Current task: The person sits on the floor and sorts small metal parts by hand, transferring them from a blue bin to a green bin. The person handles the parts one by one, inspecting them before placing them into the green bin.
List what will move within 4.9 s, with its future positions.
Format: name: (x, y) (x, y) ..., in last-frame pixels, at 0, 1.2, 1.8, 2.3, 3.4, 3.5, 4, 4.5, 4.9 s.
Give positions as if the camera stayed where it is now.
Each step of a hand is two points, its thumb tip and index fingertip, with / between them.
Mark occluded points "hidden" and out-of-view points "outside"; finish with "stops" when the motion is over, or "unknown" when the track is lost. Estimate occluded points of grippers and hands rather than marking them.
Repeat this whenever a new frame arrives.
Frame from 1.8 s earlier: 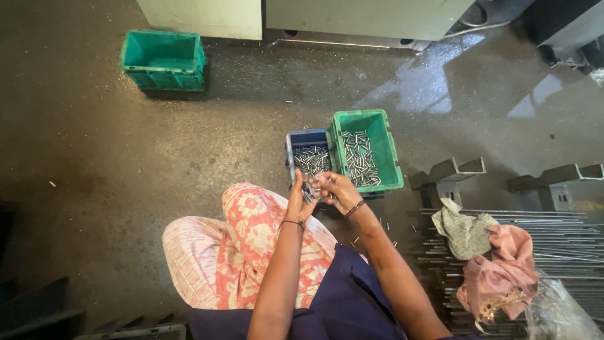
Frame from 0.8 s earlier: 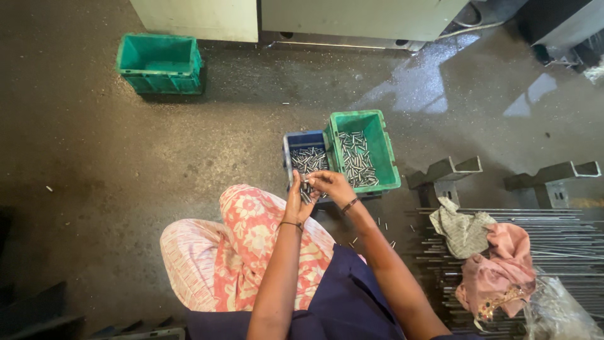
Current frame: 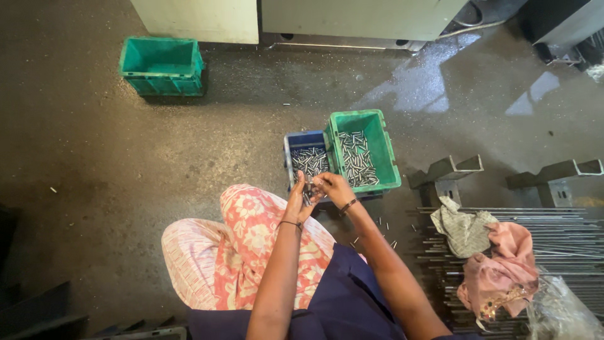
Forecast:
left hand: (298, 172)/(314, 182) (294, 172)/(302, 177) (295, 174)/(315, 175) (299, 173)/(314, 178) (295, 170)/(315, 170) (296, 172)/(314, 171) (298, 170)/(319, 167) stops
right hand: (317, 181)/(314, 183) (341, 205)/(339, 195) (313, 189)/(315, 181) (314, 182)/(314, 179) (313, 188)/(321, 177) (314, 190)/(321, 178) (315, 181)/(312, 177) (315, 181)/(312, 178) (328, 170)/(319, 178)

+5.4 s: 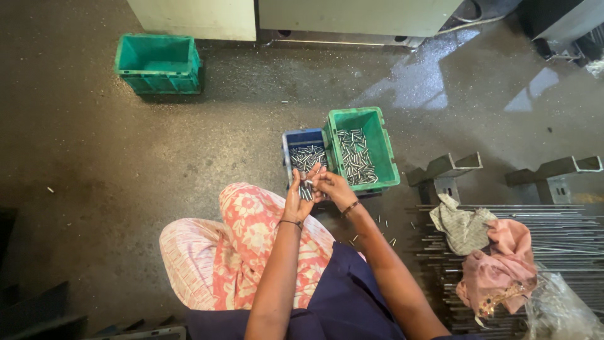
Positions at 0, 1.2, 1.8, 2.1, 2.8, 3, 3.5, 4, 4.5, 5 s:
right hand: (316, 182)/(313, 180) (313, 184)/(312, 182) (307, 197)/(311, 195) (317, 180)/(314, 174) (312, 188)/(316, 192) (309, 193)/(311, 196) (317, 178)/(313, 176) (328, 169)/(324, 177) (317, 183)/(313, 180) (313, 182)/(311, 179)

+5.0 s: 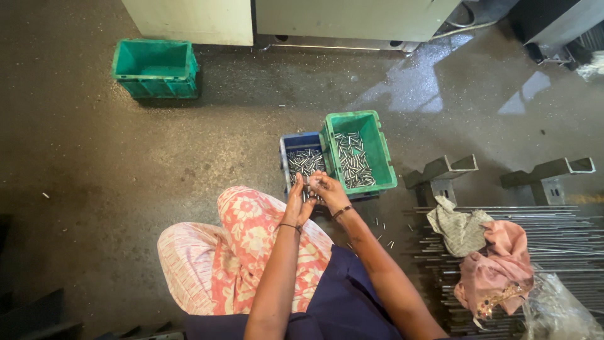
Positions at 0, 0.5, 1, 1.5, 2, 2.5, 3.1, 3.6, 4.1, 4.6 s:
handful of small metal pins: (308, 195) (305, 196) (307, 196) (305, 195) (315, 196) (314, 197) (324, 193) (324, 190) (343, 160) hidden
small grey metal gauge: hidden hidden hidden hidden hidden hidden (308, 181) (308, 177) (307, 181) (324, 171)
left hand: (298, 175)/(318, 175) (294, 176)/(307, 180) (298, 178)/(318, 177) (294, 174)/(307, 180) (297, 174)/(319, 173) (294, 174)/(315, 172) (300, 175)/(316, 172) (300, 169)/(315, 168) (295, 173)/(304, 173) (313, 164)/(321, 164)
right hand: (312, 185)/(310, 182) (306, 199)/(311, 198) (313, 185)/(309, 182) (304, 201)/(308, 200) (316, 185)/(312, 182) (314, 187)/(312, 189) (323, 178)/(318, 180) (326, 172)/(316, 173) (336, 154)/(339, 150) (333, 163)/(338, 152)

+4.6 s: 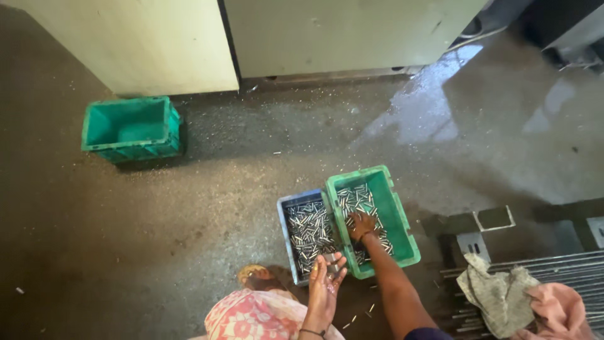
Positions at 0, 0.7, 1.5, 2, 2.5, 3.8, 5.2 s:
handful of small metal pins: hidden hidden hidden hidden (379, 230) (318, 314) (324, 316)
left hand: (319, 259)/(328, 255) (315, 259)/(325, 255) (318, 259)/(328, 256) (318, 261)/(329, 259) (315, 264)/(326, 263) (307, 284)/(313, 283) (312, 294)/(332, 299)
right hand: (343, 226)/(348, 210) (349, 264)/(348, 238) (347, 257)/(345, 237) (347, 254)/(345, 240) (393, 216)/(381, 213) (316, 316)/(314, 310) (336, 306)/(331, 297)

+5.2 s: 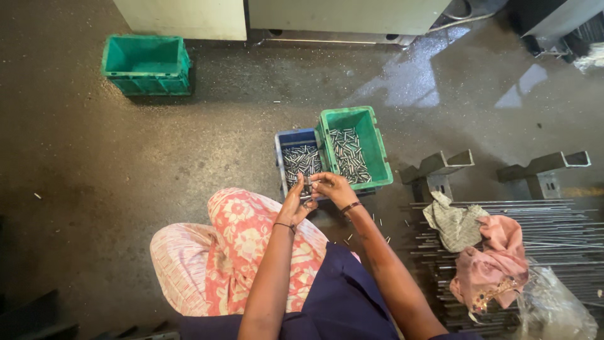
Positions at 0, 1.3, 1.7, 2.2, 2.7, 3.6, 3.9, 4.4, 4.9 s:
left hand: (298, 175)/(313, 181) (290, 174)/(300, 181) (296, 175)/(314, 184) (297, 175)/(313, 183) (290, 174)/(303, 183) (294, 175)/(308, 182) (298, 175)/(311, 183) (284, 174)/(293, 179) (290, 174)/(302, 180)
right hand: (315, 184)/(312, 180) (315, 188)/(316, 185) (315, 182)/(312, 178) (321, 180)/(315, 181) (316, 183)/(313, 185) (312, 185)/(310, 179) (313, 186)/(310, 181) (302, 196)/(309, 191) (303, 199)/(309, 185)

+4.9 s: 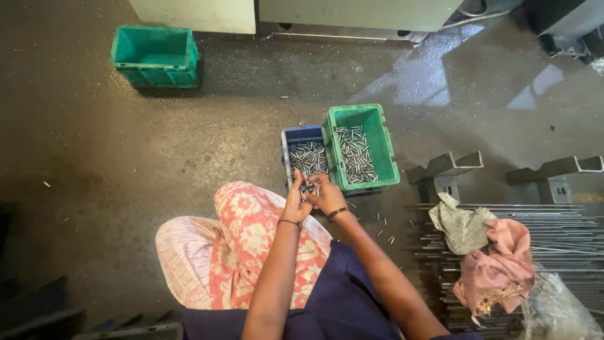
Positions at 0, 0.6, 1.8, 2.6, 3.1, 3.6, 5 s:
left hand: (295, 170)/(306, 178) (299, 170)/(312, 176) (294, 171)/(307, 176) (303, 172)/(315, 176) (299, 171)/(310, 176) (286, 172)/(295, 172) (295, 170)/(318, 167)
right hand: (307, 197)/(314, 183) (314, 180)/(312, 175) (312, 187)/(319, 177) (316, 180)/(314, 176) (321, 176)/(317, 177) (317, 169)/(318, 163) (312, 184)/(313, 175)

